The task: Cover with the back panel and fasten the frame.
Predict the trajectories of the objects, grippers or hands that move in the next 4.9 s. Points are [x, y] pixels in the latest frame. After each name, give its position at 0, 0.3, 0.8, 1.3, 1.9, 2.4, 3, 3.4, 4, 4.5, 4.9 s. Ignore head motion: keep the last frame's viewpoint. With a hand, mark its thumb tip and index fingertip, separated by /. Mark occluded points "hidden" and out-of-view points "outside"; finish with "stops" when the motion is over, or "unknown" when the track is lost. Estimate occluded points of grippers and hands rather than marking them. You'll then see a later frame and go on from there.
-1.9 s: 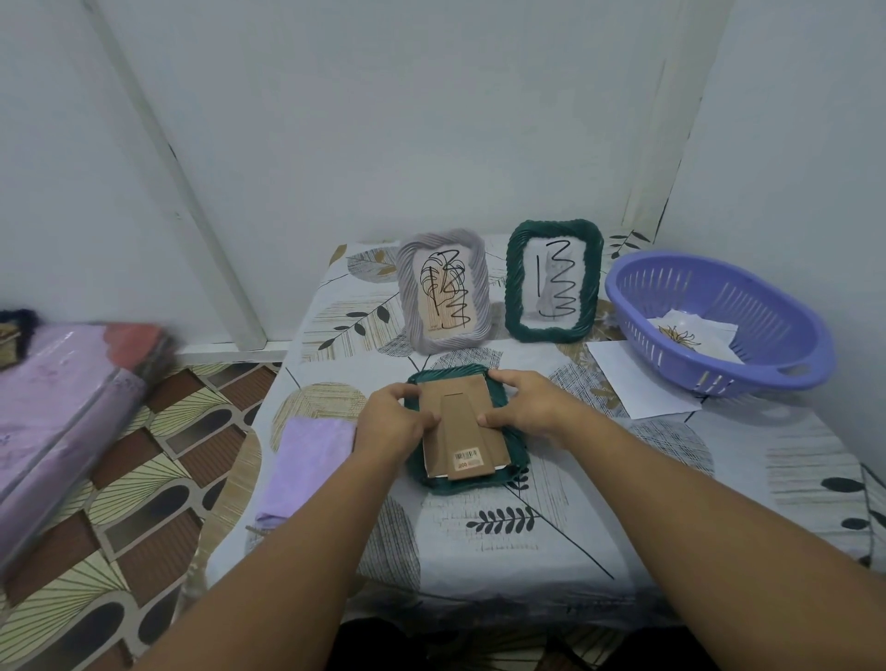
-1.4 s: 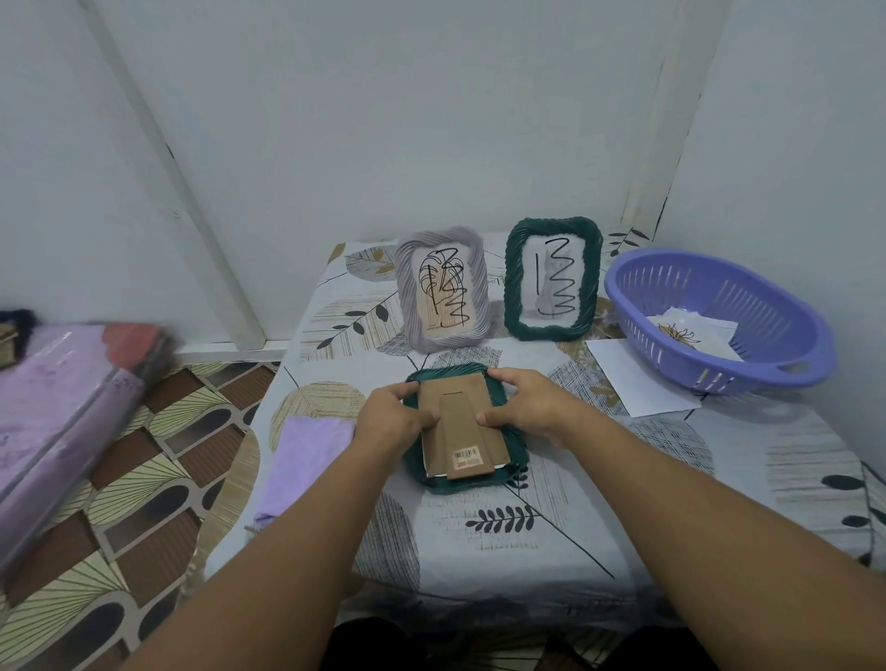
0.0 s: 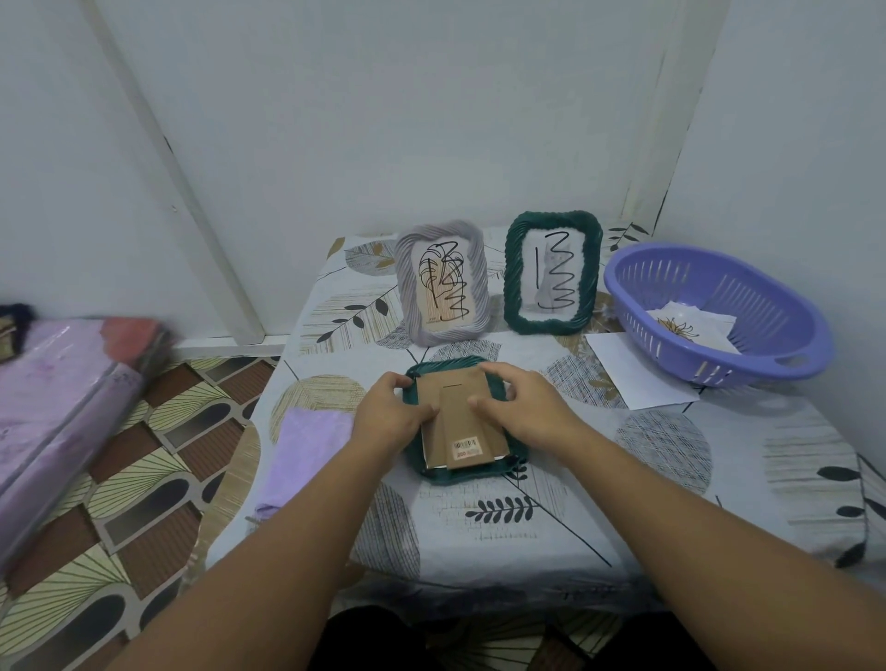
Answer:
left hand: [436, 403]/[413, 382] [433, 405]/[421, 396] [434, 470]/[430, 469] [436, 464]/[430, 467] [428, 454]/[419, 462] [455, 424]/[443, 402] [456, 432]/[450, 410] [456, 432]/[450, 413] [457, 431]/[451, 412] [457, 430]/[451, 413] [452, 421]/[437, 401]
right hand: [470, 397]/[477, 361] [452, 439]/[459, 393] [453, 439]/[460, 395] [453, 440]/[460, 396] [453, 441]/[461, 396] [448, 445]/[457, 400] [492, 455]/[493, 439] [505, 466]/[511, 450] [514, 461]/[517, 453] [504, 454]/[511, 448] [507, 421]/[516, 413]

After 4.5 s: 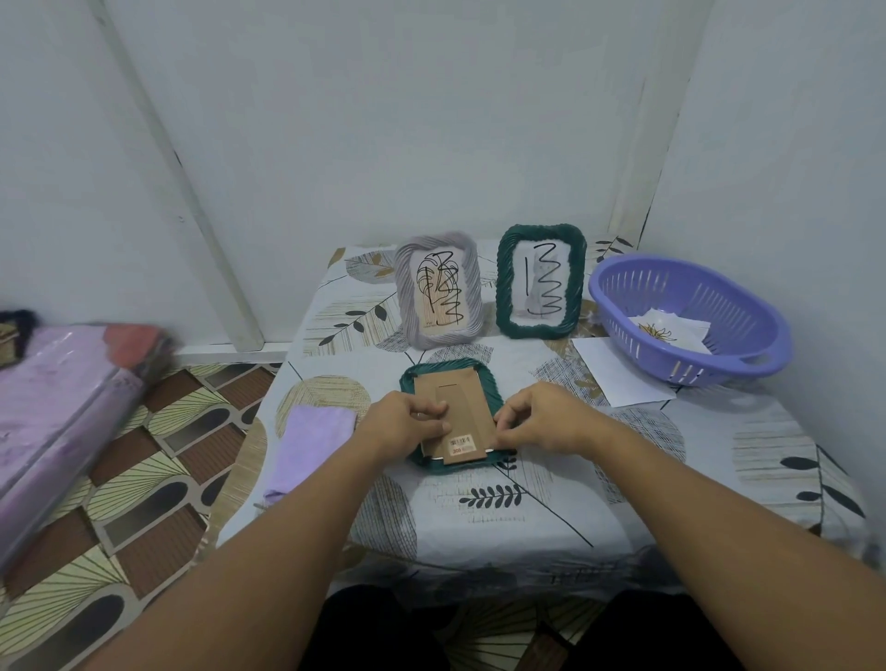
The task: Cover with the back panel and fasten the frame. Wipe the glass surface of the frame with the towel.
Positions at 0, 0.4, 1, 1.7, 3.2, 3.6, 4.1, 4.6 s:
green picture frame: [455, 415] [456, 415] [458, 408] [418, 386] [462, 422] stops
brown cardboard back panel: [454, 414] [456, 413] [457, 405] [407, 404] hidden hidden hidden hidden
lilac towel: [309, 450] [309, 450] [309, 450] [309, 450] [309, 450] [309, 450] [310, 443] [328, 410]
left hand: [452, 425]/[446, 410] [448, 416]/[434, 399] [408, 410]/[406, 423] [439, 335]/[427, 349] [409, 409]/[399, 417] [314, 410]/[293, 400] [308, 415]/[297, 429] [325, 387]/[341, 388]
right hand: [496, 447]/[502, 441] [498, 416]/[506, 409] [496, 398]/[493, 397] [489, 339]/[462, 338] [492, 405]/[506, 391] [424, 400]/[424, 398] [354, 424]/[361, 401] [353, 393]/[349, 395]

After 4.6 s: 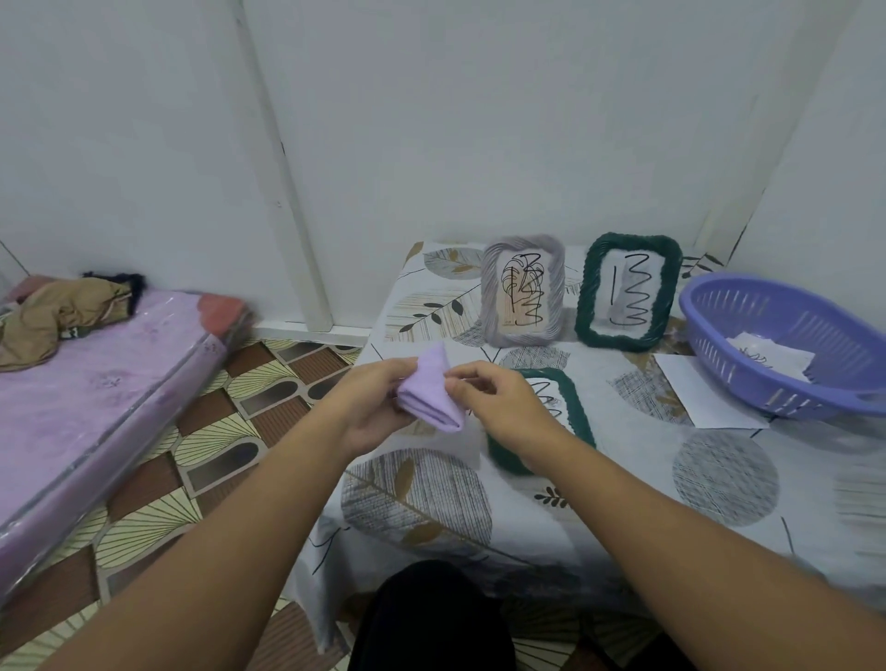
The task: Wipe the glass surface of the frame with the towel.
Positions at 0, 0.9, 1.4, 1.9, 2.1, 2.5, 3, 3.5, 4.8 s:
lilac towel: [431, 390] [414, 383] [429, 389] [508, 372] [525, 365] [558, 375] [681, 404] [652, 430] [591, 401]
left hand: [418, 370]/[432, 373] [421, 309]/[427, 309] [420, 282]/[412, 295] [450, 346]/[429, 347] [450, 313]/[401, 323] [506, 329]/[488, 350] [581, 343]/[586, 348] [535, 371]/[531, 377] [507, 411]/[498, 379]
right hand: [447, 378]/[442, 380] [449, 361]/[453, 316] [425, 359]/[455, 380] [489, 325]/[494, 325] [529, 318]/[540, 321] [604, 321]/[596, 321] [663, 330]/[679, 297] [540, 396]/[551, 386] [519, 381]/[513, 377]

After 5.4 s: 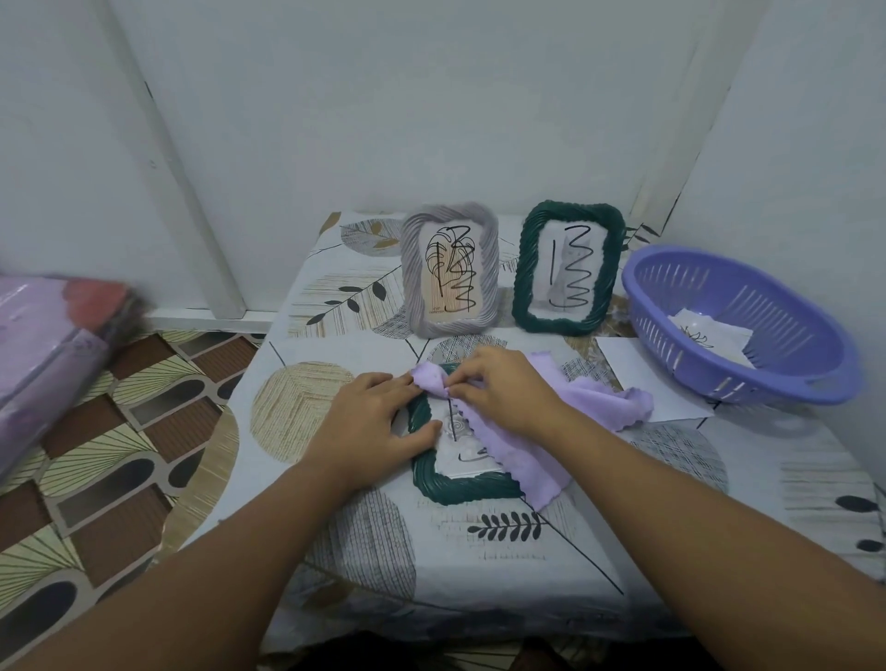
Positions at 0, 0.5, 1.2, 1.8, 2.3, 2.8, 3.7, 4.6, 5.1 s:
lilac towel: [529, 436] [528, 434] [529, 438] [548, 420] [549, 423] [548, 422] [550, 425] stops
right hand: [447, 386]/[442, 385] [447, 385]/[444, 385] [449, 392]/[445, 392] [450, 403]/[445, 403] [451, 406]/[448, 405] [450, 405]/[447, 405] [452, 415]/[449, 415] [456, 426]/[453, 422] [460, 426]/[454, 423]

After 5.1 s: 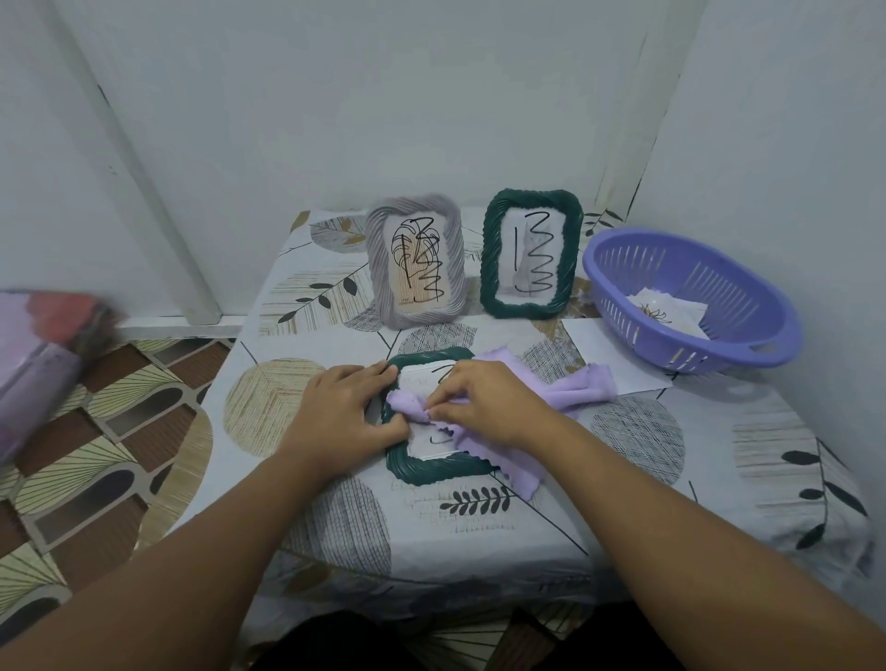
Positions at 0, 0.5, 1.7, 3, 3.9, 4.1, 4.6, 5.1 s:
lilac towel: [516, 407] [516, 405] [498, 423] stops
right hand: [430, 411]/[425, 408] [425, 409]/[420, 407] [431, 363]/[428, 359] [434, 359]/[431, 363] [444, 357]/[442, 360] [445, 362]/[442, 365] [451, 358]/[448, 361] [441, 364]/[438, 366]

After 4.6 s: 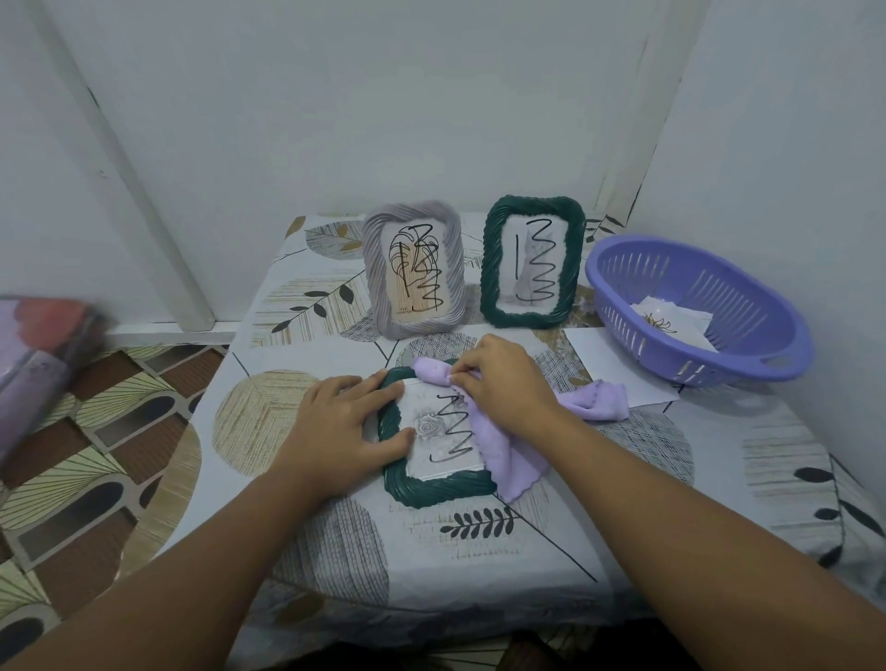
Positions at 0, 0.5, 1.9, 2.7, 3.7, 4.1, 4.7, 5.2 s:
right hand: [451, 370]/[448, 373] [440, 377]/[437, 379] [450, 382]/[448, 383] [450, 390]/[448, 392] [445, 393]/[443, 393] [443, 393]/[441, 393] [443, 412]/[441, 409] [456, 393]/[450, 395]

